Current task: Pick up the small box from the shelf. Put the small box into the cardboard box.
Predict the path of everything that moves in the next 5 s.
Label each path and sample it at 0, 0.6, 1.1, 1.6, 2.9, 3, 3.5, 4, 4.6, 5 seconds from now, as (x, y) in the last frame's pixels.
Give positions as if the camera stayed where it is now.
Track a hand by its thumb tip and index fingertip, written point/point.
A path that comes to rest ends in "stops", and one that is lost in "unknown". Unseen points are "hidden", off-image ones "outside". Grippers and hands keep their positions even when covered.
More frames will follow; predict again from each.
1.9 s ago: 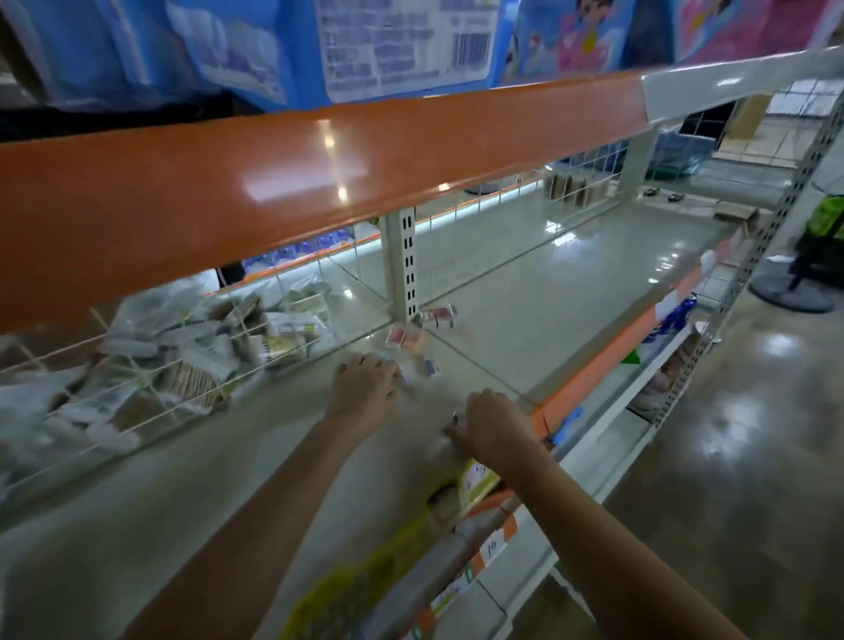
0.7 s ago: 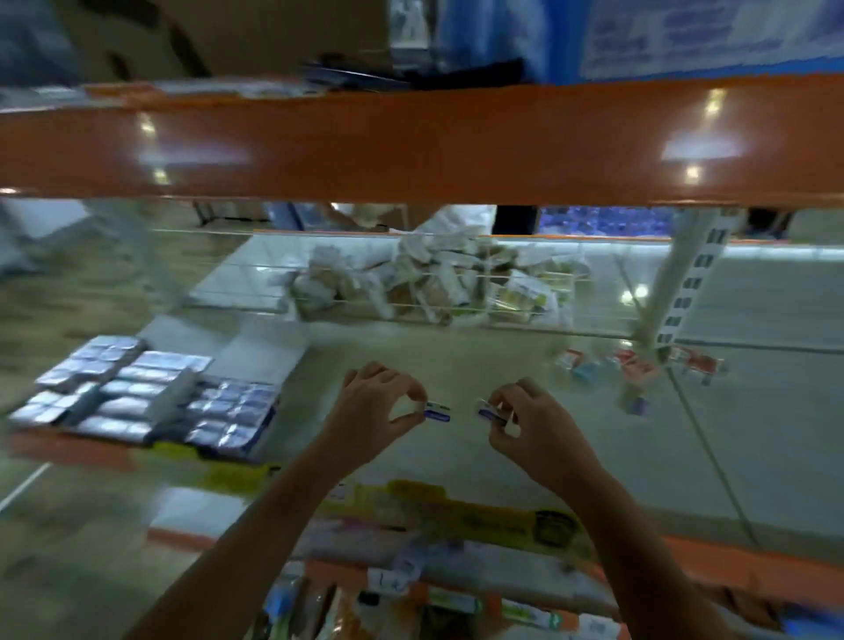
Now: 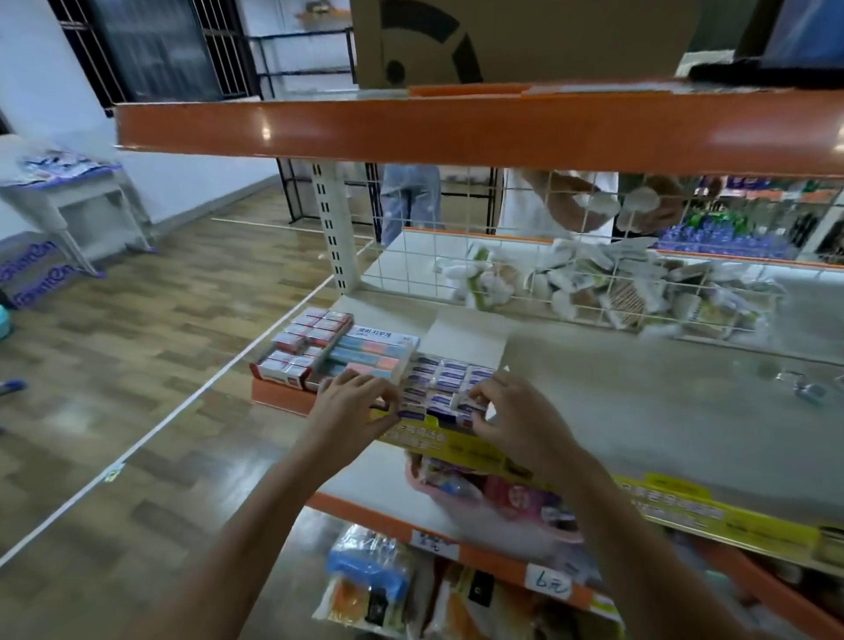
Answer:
blue and white eraser: (409, 413) (375, 371) (413, 369) hidden hidden hidden hidden hidden hidden hidden
blue and white eraser: (472, 402) (416, 385) (447, 372) (479, 388) hidden hidden hidden hidden hidden hidden
teal eraser: (811, 392) (811, 392) (811, 392) (811, 392) (811, 392) (811, 392) (816, 396) outside outside outside
left hand: (396, 421)/(393, 408) (363, 379)/(363, 367) (408, 369)/(408, 357) (439, 386)/(441, 379) (832, 459)/(817, 443) (840, 440)/(821, 424) (824, 383)/(798, 378) outside outside outside
right hand: (474, 404)/(470, 392) (407, 381)/(410, 370) (438, 367)/(437, 353) (495, 382)/(501, 369) outside outside outside outside outside outside

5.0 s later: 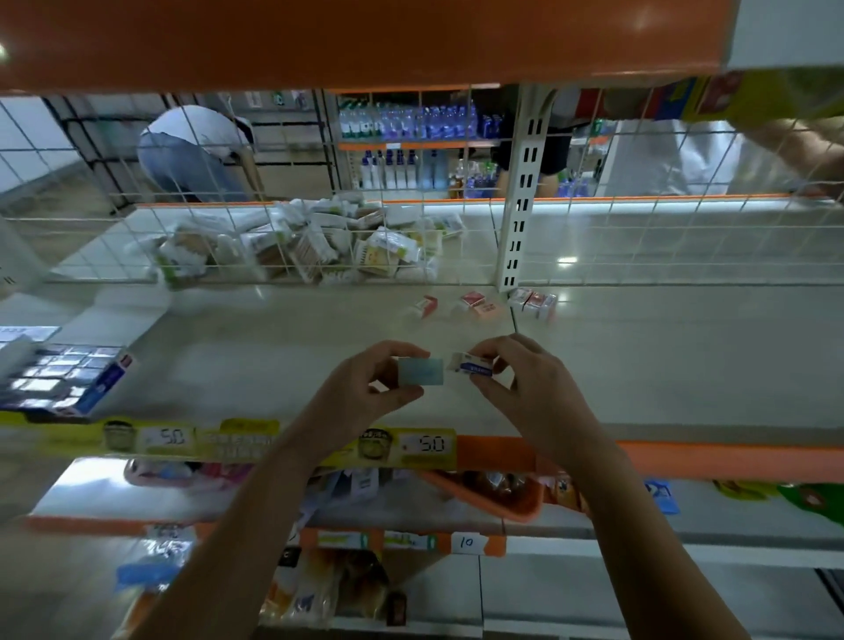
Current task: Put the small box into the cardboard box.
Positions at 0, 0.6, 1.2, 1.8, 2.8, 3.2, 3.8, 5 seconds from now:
blue and white eraser: (472, 364) (413, 385) (338, 386) outside outside outside (49, 378) hidden
teal eraser: (421, 371) (352, 393) (273, 392) outside outside outside hidden hidden
left hand: (421, 386)/(429, 355) (359, 413)/(360, 376) (260, 405)/(274, 379) outside outside outside outside (14, 334)/(48, 330)
right hand: (469, 372)/(465, 352) (414, 394)/(404, 373) (337, 394)/(325, 374) outside outside outside (34, 383)/(50, 364) (77, 374)/(90, 361)

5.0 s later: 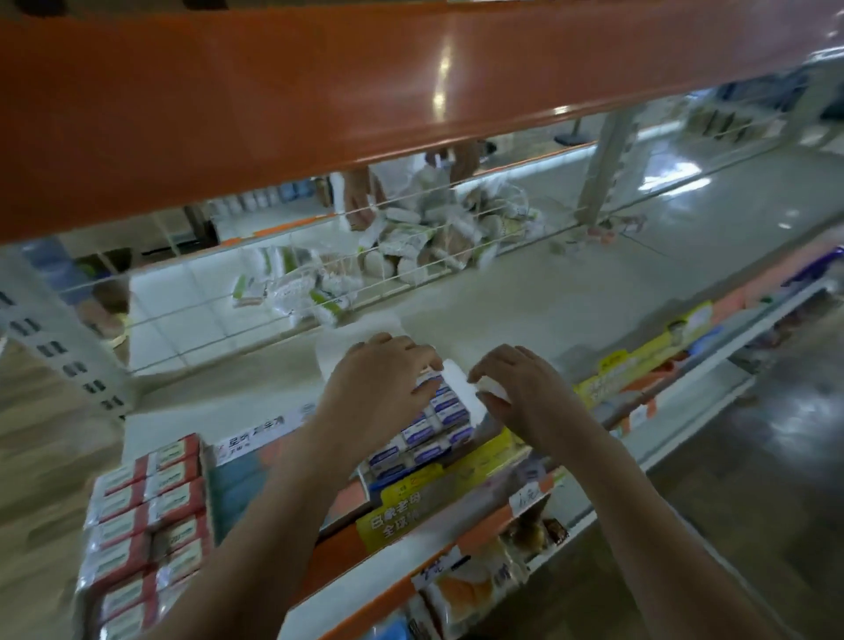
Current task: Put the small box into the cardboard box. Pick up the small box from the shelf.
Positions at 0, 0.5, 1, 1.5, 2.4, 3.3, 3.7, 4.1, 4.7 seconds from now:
red and white eraser: (567, 245) (567, 245) (567, 245) (582, 248) (612, 253) (573, 440) outside outside (109, 566)
red and white eraser: (634, 222) (634, 222) (634, 222) (634, 222) (662, 222) (572, 373) (405, 503) (197, 520) (180, 521)
left hand: (441, 368)/(445, 357) (670, 323)/(658, 309) (686, 288)/(667, 275) (601, 247)/(586, 231) (620, 260)/(606, 241) (582, 466)/(572, 433) outside outside (108, 612)/(106, 568)
right hand: (479, 389)/(470, 376) (701, 350)/(694, 333) (725, 292)/(716, 275) (668, 241)/(669, 229) (672, 218)/(655, 216) (593, 387)/(579, 369) (425, 523)/(402, 496) (198, 536)/(186, 508) (166, 534)/(161, 498)

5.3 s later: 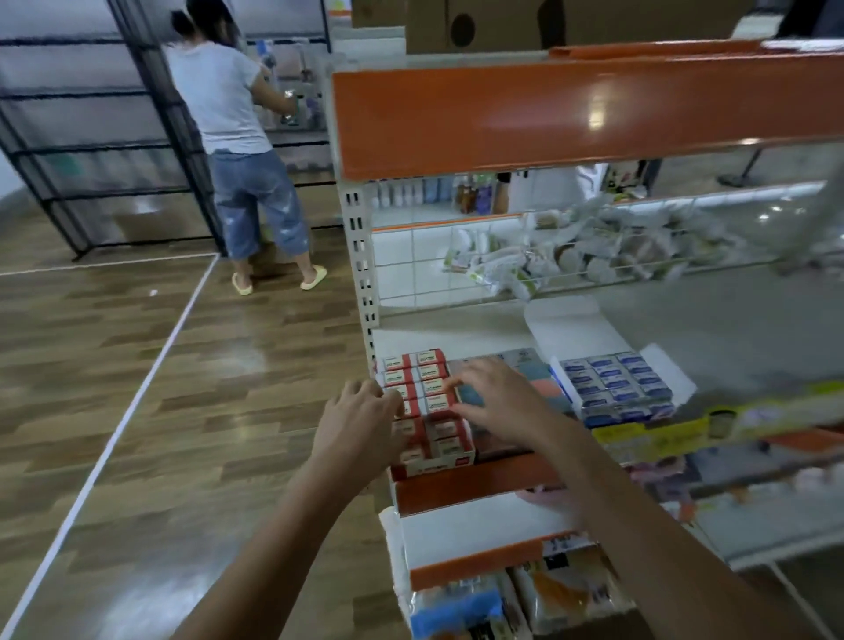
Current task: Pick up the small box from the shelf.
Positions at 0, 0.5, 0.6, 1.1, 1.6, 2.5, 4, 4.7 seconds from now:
red and white eraser: (802, 273) (802, 273) (802, 273) (802, 273) (802, 273) (814, 276) (765, 490) (471, 451)
red and white eraser: (830, 269) (830, 269) (830, 269) (830, 269) (830, 269) (839, 272) (753, 455) (472, 410)
left hand: (422, 420)/(411, 394) (735, 353)/(716, 328) (807, 354)/(783, 328) outside (810, 280)/(790, 269) (820, 274)/(801, 270) (760, 498)/(748, 486) (472, 461)/(459, 431)
right hand: (446, 401)/(440, 378) (745, 366)/(740, 332) (823, 375)/(814, 338) outside outside outside (765, 429)/(810, 442) (486, 420)/(471, 397)

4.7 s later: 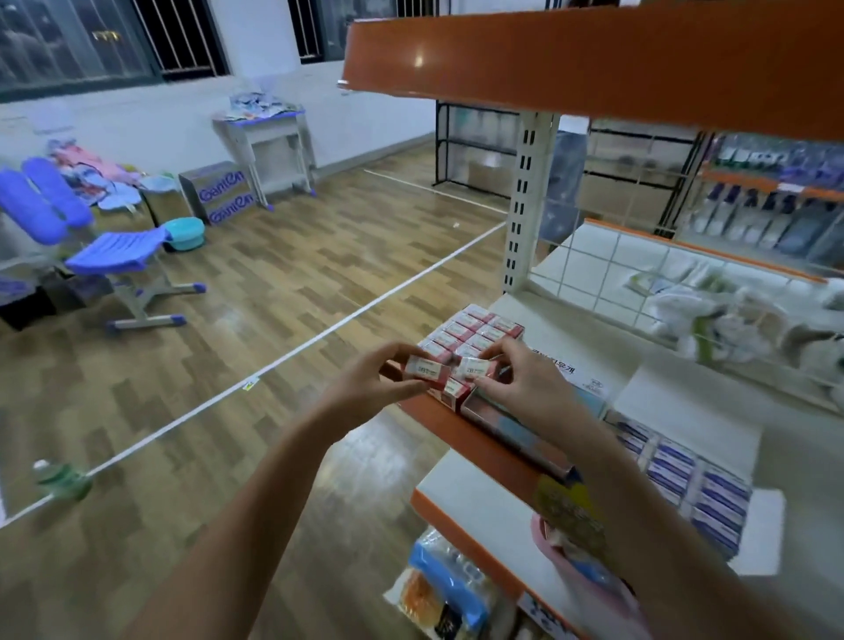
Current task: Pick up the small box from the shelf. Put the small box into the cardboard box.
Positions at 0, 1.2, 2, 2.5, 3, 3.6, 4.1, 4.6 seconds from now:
left hand: (427, 382)/(431, 353) (419, 360)/(434, 347) (579, 398)/(593, 397) outside outside outside outside outside
right hand: (470, 374)/(478, 353) (454, 363)/(465, 349) (607, 425)/(625, 405) outside outside outside outside outside

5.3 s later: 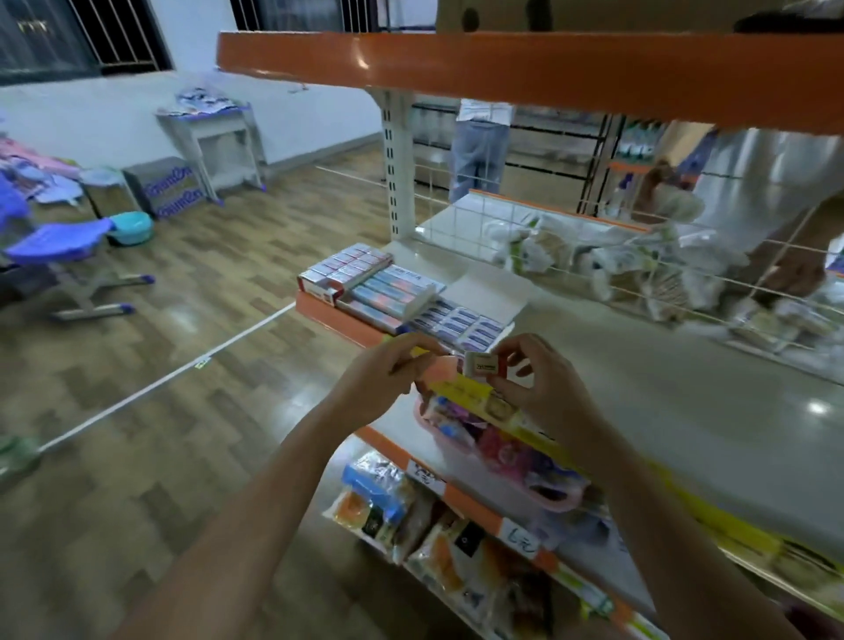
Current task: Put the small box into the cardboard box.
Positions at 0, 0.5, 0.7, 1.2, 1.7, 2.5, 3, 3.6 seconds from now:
salmon pink eraser: (439, 368) (369, 318) (338, 294) (301, 261) (312, 260) (386, 311) (390, 317) hidden
red and white eraser: (484, 364) (400, 294) (370, 281) (325, 274) (327, 282) stops
left hand: (426, 355)/(445, 354) (367, 323)/(374, 303) (340, 296)/(346, 279) (296, 260)/(306, 241) (307, 260)/(310, 247) (384, 307)/(396, 298) (387, 308)/(395, 306) (398, 288)/(400, 294)
right hand: (490, 383)/(492, 358) (402, 306)/(406, 289) (371, 289)/(376, 279) (322, 277)/(333, 269) (324, 281)/(336, 277) (411, 302)/(423, 303) (411, 305)/(422, 304) (409, 300)/(416, 304)

